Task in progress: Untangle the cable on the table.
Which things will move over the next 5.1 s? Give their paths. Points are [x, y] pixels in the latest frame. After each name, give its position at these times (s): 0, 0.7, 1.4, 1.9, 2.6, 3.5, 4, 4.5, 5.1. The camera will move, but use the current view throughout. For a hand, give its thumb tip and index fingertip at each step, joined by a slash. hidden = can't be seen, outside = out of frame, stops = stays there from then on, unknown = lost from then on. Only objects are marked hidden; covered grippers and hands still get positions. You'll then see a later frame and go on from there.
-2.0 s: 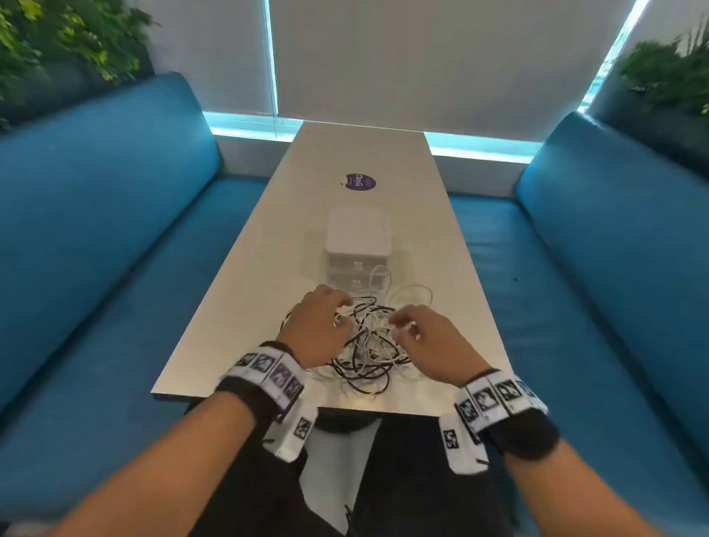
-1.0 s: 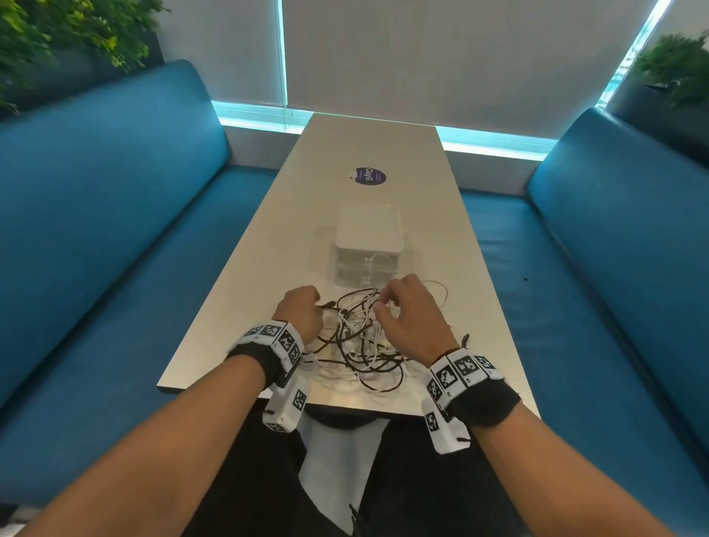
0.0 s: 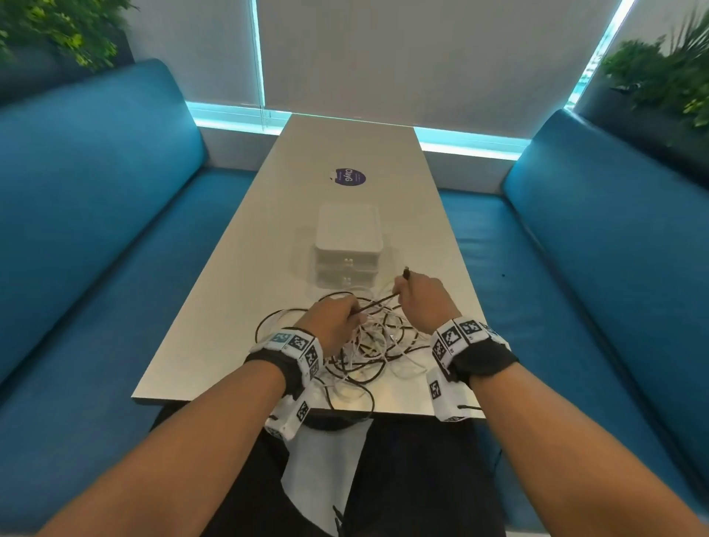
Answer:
black cable: [374, 304] [370, 349] [378, 308] [370, 299] [366, 303] [389, 302] [383, 297] [393, 303] [372, 306]
left hand: [366, 313]/[355, 322] [367, 319]/[369, 318] [365, 304]/[357, 307] [352, 304]/[349, 304] [357, 305]/[355, 301] [365, 307]/[360, 310] [371, 297]/[365, 297] [339, 314]/[349, 320] [363, 309]/[352, 321]
right hand: [401, 277]/[397, 292] [375, 286]/[368, 296] [398, 285]/[403, 295] [379, 290]/[385, 295] [368, 302]/[372, 306] [418, 300]/[419, 301] [391, 290]/[388, 283] [422, 297]/[420, 303] [386, 300]/[383, 310]

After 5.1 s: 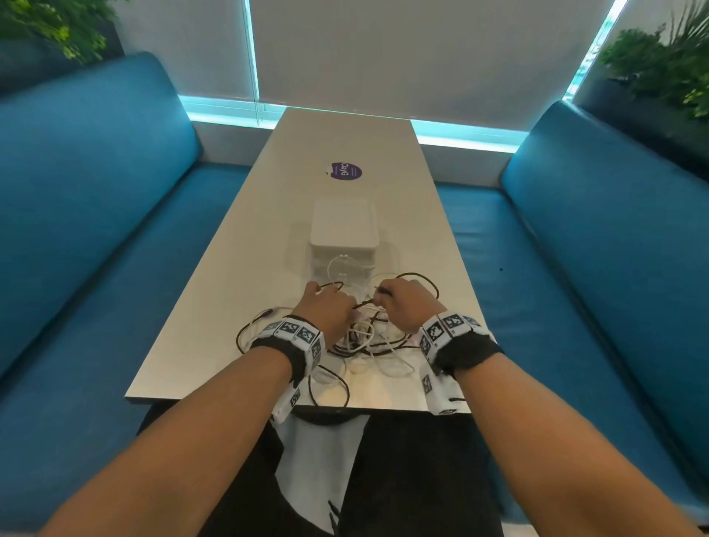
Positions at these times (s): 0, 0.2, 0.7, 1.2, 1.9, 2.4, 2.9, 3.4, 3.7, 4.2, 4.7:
tangle of white and black cables: [362, 338] [368, 331] [362, 337] [364, 332] [358, 329] [361, 334] [362, 331] [356, 338] [359, 339] [354, 341] [348, 345]
left hand: [358, 305]/[348, 318] [357, 304]/[346, 314] [350, 308]/[356, 307] [358, 306]/[342, 310] [352, 308]/[356, 291] [350, 296]/[349, 295] [345, 302]/[352, 295] [348, 299]/[338, 301] [350, 302]/[351, 301] [349, 302]/[342, 304] [348, 303]/[345, 305]
right hand: [382, 296]/[379, 306] [405, 295]/[399, 304] [369, 302]/[372, 309] [391, 288]/[393, 302] [372, 297]/[374, 288] [361, 297]/[366, 299] [380, 292]/[384, 296] [395, 284]/[396, 290] [388, 291]/[389, 284] [378, 294]/[375, 306] [384, 292]/[386, 278]

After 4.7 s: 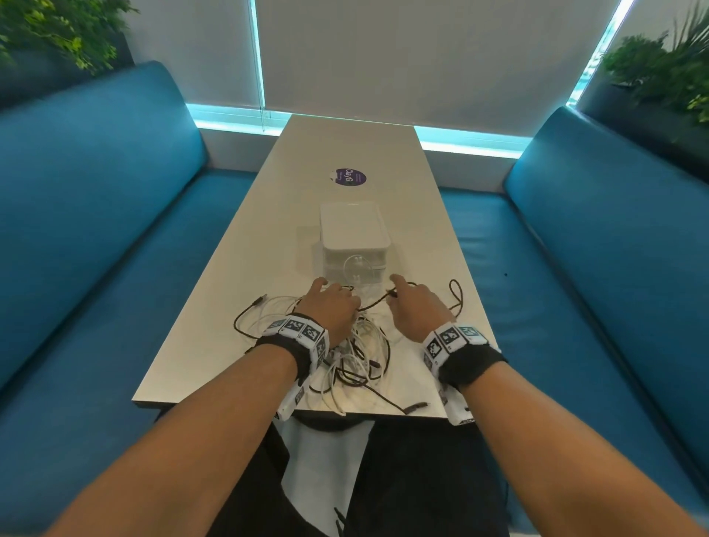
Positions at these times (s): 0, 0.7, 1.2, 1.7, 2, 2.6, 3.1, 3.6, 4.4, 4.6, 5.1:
black cable: [382, 299] [378, 298] [417, 290] [407, 287] [422, 287] [426, 290] [434, 288] [436, 291] [440, 292] stops
left hand: [354, 307]/[350, 310] [354, 310]/[350, 315] [351, 309]/[354, 322] [354, 317]/[349, 312] [352, 311]/[351, 320] [352, 316]/[347, 318] [356, 311]/[361, 302] [339, 311]/[350, 303] [363, 309]/[360, 305] [358, 316]/[361, 310] [347, 311]/[345, 323]
right hand: [389, 297]/[391, 283] [374, 299]/[382, 304] [371, 304]/[371, 302] [383, 289]/[388, 303] [410, 297]/[415, 302] [378, 304]/[377, 317] [397, 299]/[399, 306] [360, 304]/[371, 310] [374, 294]/[382, 309] stops

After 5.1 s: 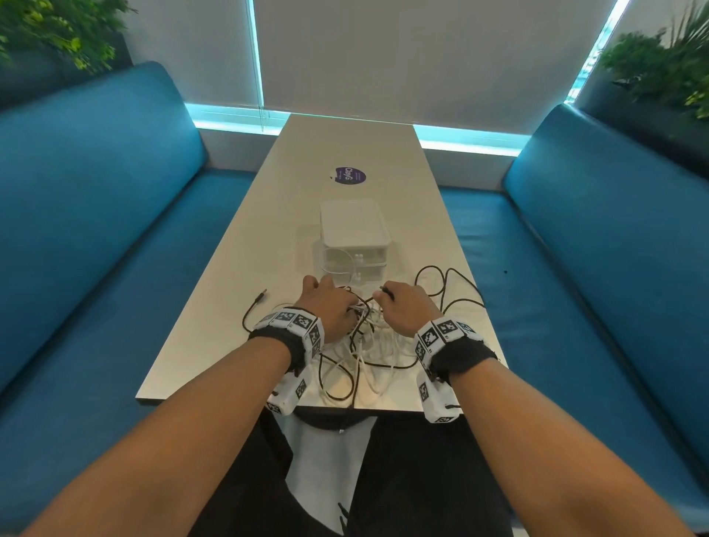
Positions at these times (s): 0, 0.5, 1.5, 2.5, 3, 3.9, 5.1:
left hand: [348, 308]/[346, 320] [354, 310]/[354, 300] [346, 297]/[352, 297] [351, 298]/[347, 303] [361, 311]/[355, 307] [338, 311]/[351, 298] [364, 314]/[364, 307]
right hand: [377, 292]/[386, 307] [387, 284]/[394, 297] [408, 289]/[414, 302] [408, 297]/[412, 307] [404, 292]/[409, 302] [406, 288]/[411, 299] [381, 295]/[387, 300]

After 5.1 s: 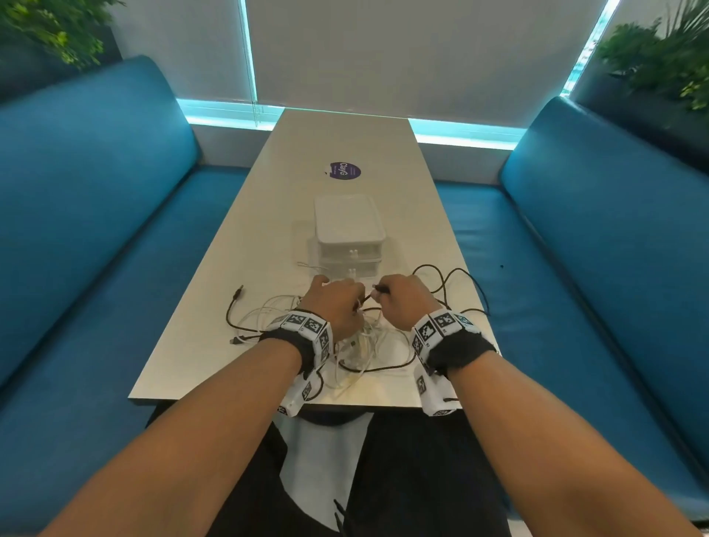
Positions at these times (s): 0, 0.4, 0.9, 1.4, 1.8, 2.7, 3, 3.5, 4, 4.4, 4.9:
black cable: [443, 288] [442, 285] [442, 290] [443, 288] [443, 287] [442, 286] [442, 287] [443, 286] [444, 290] [443, 292] [458, 291]
tangle of white and black cables: [350, 338] [349, 330] [351, 336] [354, 332] [351, 330] [348, 333] [347, 331] [343, 323] [338, 328] [336, 333] [313, 319]
left hand: [359, 310]/[359, 303] [358, 313]/[347, 304] [362, 294]/[353, 309] [357, 288]/[356, 296] [362, 297]/[352, 304] [348, 298]/[345, 296] [354, 281]/[350, 286] [355, 285]/[347, 285] [341, 293]/[353, 299] [353, 295]/[349, 300] [339, 301]/[351, 290]
right hand: [376, 291]/[382, 296] [392, 285]/[398, 291] [373, 293]/[387, 305] [368, 285]/[381, 298] [372, 293]/[383, 308] [362, 303]/[371, 302] [368, 307]/[371, 294] [379, 282]/[390, 291] [386, 286]/[393, 264] [374, 295]/[375, 304] [416, 301]/[415, 297]

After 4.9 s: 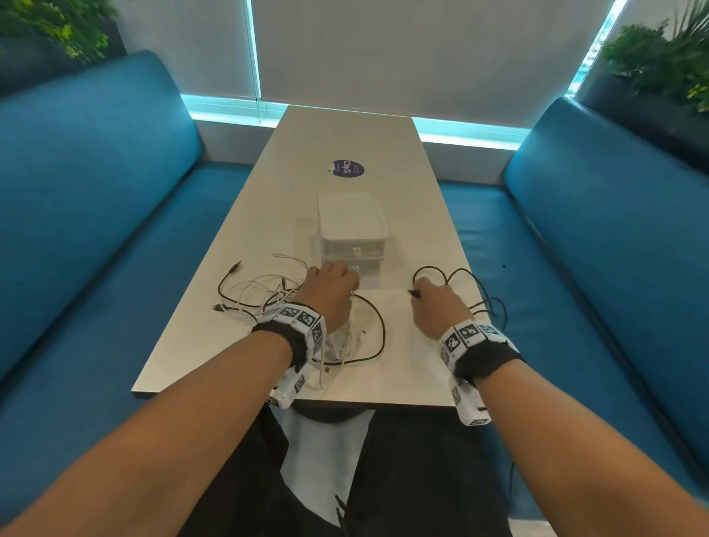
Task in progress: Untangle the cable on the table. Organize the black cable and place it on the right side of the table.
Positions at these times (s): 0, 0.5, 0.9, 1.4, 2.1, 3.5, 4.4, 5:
black cable: [461, 290] [457, 295] [453, 298] [448, 298] [447, 300] [446, 302] [449, 298] [441, 295]
tangle of white and black cables: [316, 316] [308, 310] [309, 315] [309, 315] [306, 316] [321, 329] [304, 306] [301, 301]
left hand: [342, 298]/[354, 288] [364, 338]/[353, 331] [297, 257]/[300, 252] [228, 306]/[222, 290] [253, 310]/[233, 278] [366, 303]/[355, 293] [351, 316]/[355, 326] [348, 314]/[344, 327]
right hand: [419, 299]/[417, 295] [404, 314]/[407, 314] [385, 302]/[385, 308] [379, 309]/[376, 318] [372, 303]/[372, 308] [368, 284]/[363, 304] [391, 274]/[387, 291] [388, 289]/[396, 296]

